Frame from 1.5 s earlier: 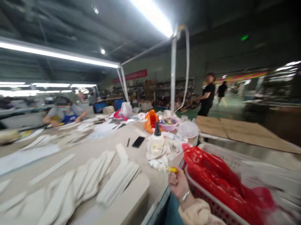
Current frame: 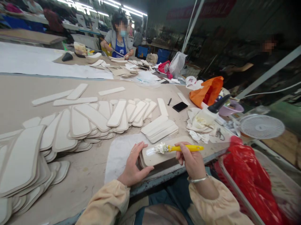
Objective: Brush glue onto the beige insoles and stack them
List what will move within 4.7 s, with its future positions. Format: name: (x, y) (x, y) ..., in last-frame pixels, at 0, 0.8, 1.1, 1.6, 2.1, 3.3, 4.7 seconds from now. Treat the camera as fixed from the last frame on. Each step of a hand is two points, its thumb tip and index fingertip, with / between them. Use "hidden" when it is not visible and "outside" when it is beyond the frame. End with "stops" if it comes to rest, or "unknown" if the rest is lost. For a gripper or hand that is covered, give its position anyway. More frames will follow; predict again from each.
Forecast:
yellow-handled glue brush: (179, 148) (215, 148) (176, 155) (193, 150) (217, 146) (229, 133) (219, 133)
left hand: (152, 166)/(145, 144) (151, 167)/(145, 145) (152, 168)/(145, 144) (149, 165)/(144, 145) (148, 164)/(143, 145) (140, 134)/(139, 129) (150, 130)/(146, 130)
right hand: (182, 144)/(176, 146) (214, 143)/(206, 143) (179, 148)/(173, 151) (194, 144)/(188, 148) (217, 141)/(211, 146) (230, 132)/(231, 133) (224, 129)/(219, 131)

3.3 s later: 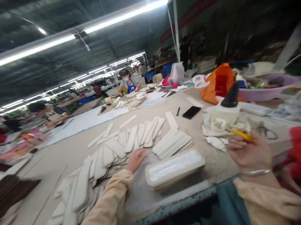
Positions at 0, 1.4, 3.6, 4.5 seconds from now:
yellow-handled glue brush: (241, 134) (229, 136) (209, 153) (201, 155)
white insole pad: (165, 141) (167, 141) (167, 158) (173, 166)
left hand: (146, 156)/(145, 151) (157, 149)/(154, 150) (137, 162)/(142, 163) (149, 171)/(147, 179)
right hand: (244, 131)/(241, 133) (233, 130)/(227, 133) (196, 156)/(205, 151) (192, 156)/(197, 153)

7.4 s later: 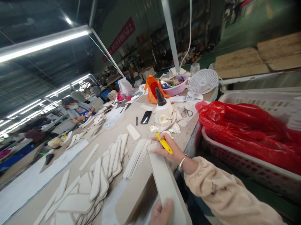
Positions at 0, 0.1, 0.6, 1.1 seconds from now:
white insole pad: (164, 179) (164, 179) (167, 181) (170, 181)
left hand: (172, 197)/(176, 193) (173, 196)/(176, 194) (176, 197)/(178, 195) (181, 207)/(183, 201)

